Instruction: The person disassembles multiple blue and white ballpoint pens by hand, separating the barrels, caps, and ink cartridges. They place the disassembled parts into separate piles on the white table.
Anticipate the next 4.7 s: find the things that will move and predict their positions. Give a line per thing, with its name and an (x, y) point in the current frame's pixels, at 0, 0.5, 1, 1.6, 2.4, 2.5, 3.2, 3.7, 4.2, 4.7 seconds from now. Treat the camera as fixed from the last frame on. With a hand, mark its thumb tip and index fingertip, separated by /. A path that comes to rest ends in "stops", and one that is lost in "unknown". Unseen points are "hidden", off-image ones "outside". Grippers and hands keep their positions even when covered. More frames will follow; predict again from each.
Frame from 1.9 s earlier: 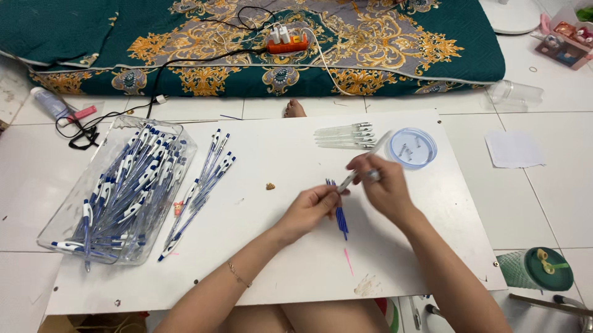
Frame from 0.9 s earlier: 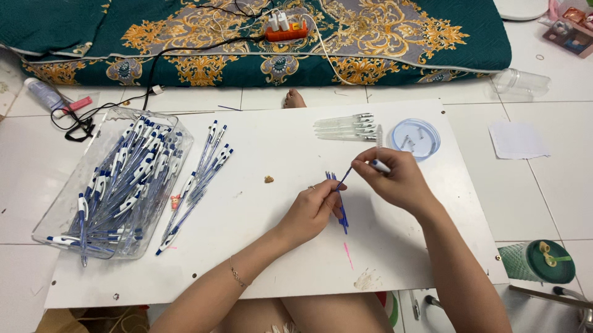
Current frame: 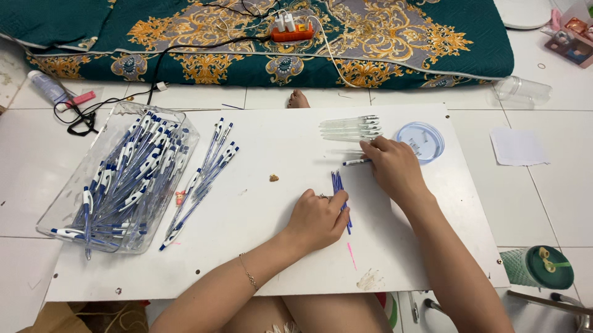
blue and white ballpoint pen: (359, 161) (362, 156) (360, 153) (390, 144) (405, 188) (397, 199) (371, 215) (380, 218) (419, 175) (400, 168)
clear pen barrel with white clip: (216, 171) (216, 171) (216, 171) (216, 171) (252, 162) (268, 153) (320, 182) (319, 177) (326, 190) (317, 195)
dark blue pen plunger: hidden hidden hidden hidden hidden hidden (332, 145) (337, 145) (366, 164) (387, 169)
clear pen barrel with white clip: (183, 220) (183, 220) (183, 220) (183, 220) (189, 230) (198, 242) stops
left hand: (346, 210)/(345, 199) (335, 211)/(351, 201) (339, 211)/(350, 204) (293, 176)/(298, 167) (252, 167)/(251, 159) (271, 172)/(272, 157) (318, 172)/(328, 164) (317, 172)/(326, 163) (330, 186)/(337, 171) (312, 164)/(313, 159)
right hand: (374, 156)/(362, 147) (376, 147)/(364, 146) (376, 148)/(363, 143) (407, 130)/(397, 115) (397, 173)/(365, 163) (382, 183)/(356, 175) (335, 194)/(335, 189) (343, 185)/(336, 185) (388, 144)/(381, 153) (410, 175)/(399, 163)

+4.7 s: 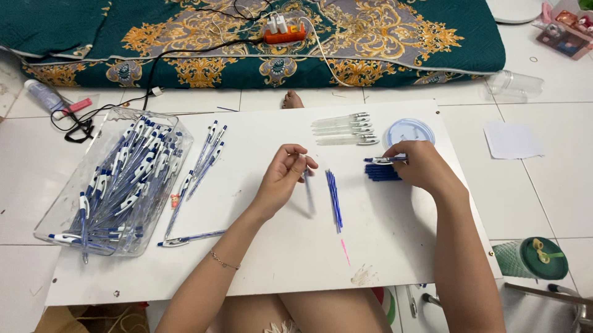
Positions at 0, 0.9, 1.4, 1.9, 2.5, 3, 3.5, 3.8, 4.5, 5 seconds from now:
blue and white ballpoint pen: (389, 160) (378, 158) (412, 156) (398, 141) (355, 162) (352, 160) (357, 159) (361, 160) (375, 171) (367, 182)
clear pen barrel with white clip: (308, 187) (363, 148) (398, 128) (409, 124) (341, 154) (343, 146) stops
blue ink cartridge: hidden hidden (338, 164) (320, 168) (317, 187) (316, 184) hidden hidden hidden hidden
clear pen barrel with white clip: (194, 238) (194, 238) (194, 238) (194, 238) (194, 238) (194, 238) (194, 238) (194, 238) (301, 179) (298, 176)
left hand: (302, 158)/(304, 153) (324, 179)/(336, 179) (324, 181)/(336, 184) (317, 192)/(317, 192) (340, 212)/(333, 211) (331, 218)/(332, 212) (265, 200)/(266, 200) (226, 215)/(229, 217) (275, 149)/(281, 143) (271, 148)/(271, 147)
right hand: (399, 166)/(389, 155) (351, 154)/(349, 166) (379, 137)/(369, 136) (410, 151)/(414, 141) (373, 156)/(357, 143) (366, 150)/(355, 146) (365, 140)/(360, 131) (365, 139)/(362, 131) (348, 156)/(332, 163) (324, 182)/(322, 182)

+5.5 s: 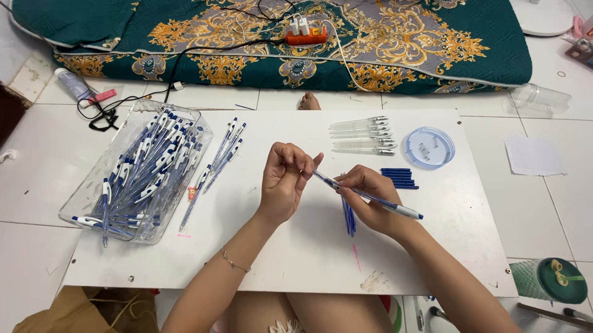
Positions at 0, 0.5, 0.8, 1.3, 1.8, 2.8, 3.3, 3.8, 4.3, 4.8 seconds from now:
blue and white ballpoint pen: (385, 203) (387, 202) (376, 206) (404, 186) (417, 198) (370, 210) (410, 193) (465, 177) (479, 166) (417, 176)
clear pen barrel with white clip: (320, 175) (319, 172) (319, 169) (334, 170) (335, 159) (344, 173) (344, 177) (343, 176) (339, 174) (326, 179)
dark blue pen plunger: hidden hidden hidden hidden (363, 141) (367, 150) (373, 156) (412, 144) (428, 134) (391, 169)
blue ink cartridge: hidden hidden hidden hidden hidden hidden hidden (377, 158) (359, 163) hidden
left hand: (293, 156)/(290, 163) (287, 156)/(278, 165) (284, 154)/(275, 164) (326, 170)/(328, 177) (319, 163)/(330, 167) (336, 187)/(342, 188) (338, 187)/(341, 188) (334, 189)/(339, 188) (332, 181)/(342, 174) (323, 185)/(331, 154)
right hand: (340, 189)/(339, 188) (357, 169)/(344, 170) (343, 177)/(338, 177) (372, 155)/(367, 150) (401, 152)/(381, 143) (350, 177)/(350, 181) (376, 156)/(367, 151) (437, 132)/(433, 134) (447, 132)/(449, 128) (408, 173)/(398, 165)

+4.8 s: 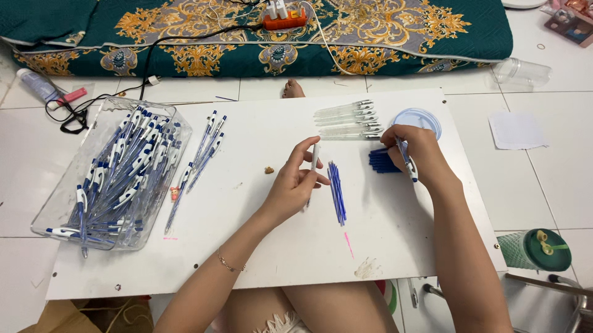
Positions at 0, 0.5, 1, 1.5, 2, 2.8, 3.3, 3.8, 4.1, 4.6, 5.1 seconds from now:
blue and white ballpoint pen: (406, 157) (403, 160) (391, 177) (467, 151) (421, 154) (360, 172) (369, 166) (372, 168) (385, 158) (393, 177) (366, 198)
clear pen barrel with white clip: (313, 168) (317, 173) (335, 161) (440, 117) (388, 117) (335, 146) (340, 144) (342, 142) stops
blue ink cartridge: hidden hidden hidden (346, 167) (351, 158) (329, 174) (326, 173) (329, 172) hidden hidden hidden
clear pen barrel with white clip: (206, 161) (206, 161) (206, 161) (206, 161) (206, 161) (206, 161) (206, 161) (206, 161) (224, 150) (260, 128) (312, 167)
dark blue pen plunger: hidden hidden hidden hidden hidden hidden hidden hidden hidden (268, 121) (319, 142)
left hand: (311, 174)/(318, 141) (312, 165)/(302, 143) (323, 168)/(311, 163) (332, 179)/(339, 181) (330, 178)/(332, 177) (335, 201)/(338, 193) (329, 199)/(348, 188) (330, 201)/(348, 189) (223, 151)/(223, 138) (263, 133)/(266, 124) (320, 169)/(318, 132)
right hand: (397, 155)/(386, 148) (390, 155)/(379, 147) (343, 164)/(337, 152) (456, 98)/(435, 113) (374, 131)/(375, 130) (345, 147)/(339, 142) (358, 144)/(355, 143) (358, 140)/(354, 135) (371, 128)/(371, 131) (351, 151)/(355, 142) (326, 179)/(333, 176)

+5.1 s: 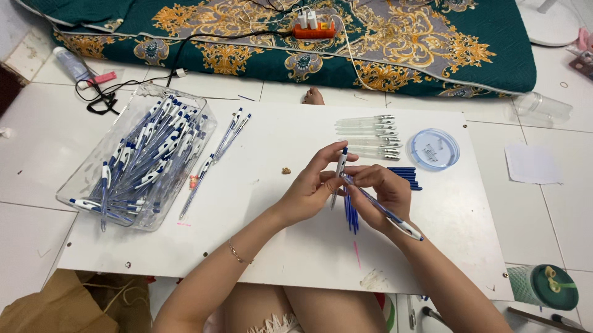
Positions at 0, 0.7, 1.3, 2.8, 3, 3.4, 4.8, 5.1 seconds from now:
blue and white ballpoint pen: (385, 211) (416, 178) (425, 177) (435, 143) (435, 142) (440, 142) (408, 175) (405, 167)
clear pen barrel with white clip: (338, 174) (347, 179) (336, 207) (342, 191) (365, 166) (364, 156) (367, 157) (371, 158)
dark blue pen plunger: (345, 151) (357, 161) (365, 181) (423, 149) (427, 149) (430, 150) (400, 178) (401, 175)
left hand: (343, 177)/(345, 141) (344, 188)/(354, 162) (335, 209)/(360, 187) (333, 162)/(334, 158) (330, 162)/(334, 160) (330, 164)/(338, 161) (335, 166)/(342, 163) (336, 168)/(344, 165)
right hand: (347, 187)/(355, 185) (372, 163)/(369, 148) (367, 171)/(365, 177) (432, 159)/(436, 154) (434, 158)/(437, 154) (439, 160)/(447, 154) (407, 187)/(407, 175) (402, 176)/(400, 160)

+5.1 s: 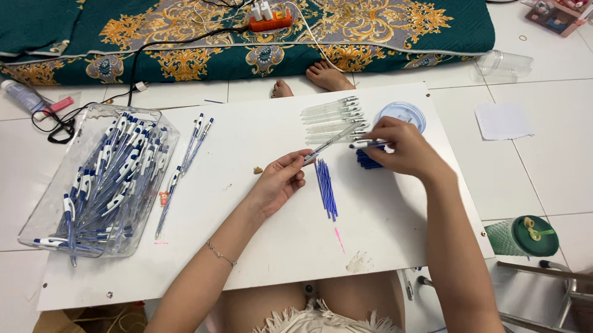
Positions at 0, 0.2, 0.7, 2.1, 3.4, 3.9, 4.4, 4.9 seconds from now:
blue and white ballpoint pen: (369, 144) (355, 173) (434, 120) (389, 122) (271, 112) (265, 111) (282, 95) (279, 103)
clear pen barrel with white clip: (333, 141) (340, 145) (405, 108) (396, 107) (259, 115) (255, 115) (264, 112) (264, 112)
blue ink cartridge: hidden hidden (329, 159) (291, 153) (317, 169) (315, 167) hidden hidden
left hand: (303, 157)/(311, 152) (312, 163)/(319, 158) (318, 173)/(329, 170) (286, 172)/(284, 181) (316, 193)/(331, 188) (315, 193)/(325, 191) (219, 147)/(219, 139) (205, 147)/(202, 143)
right hand: (368, 154)/(363, 138) (327, 164)/(326, 144) (404, 102)/(387, 110) (398, 130)/(403, 123) (281, 114)/(280, 110) (275, 112)/(274, 106) (291, 101)/(288, 91) (284, 110)/(281, 97)

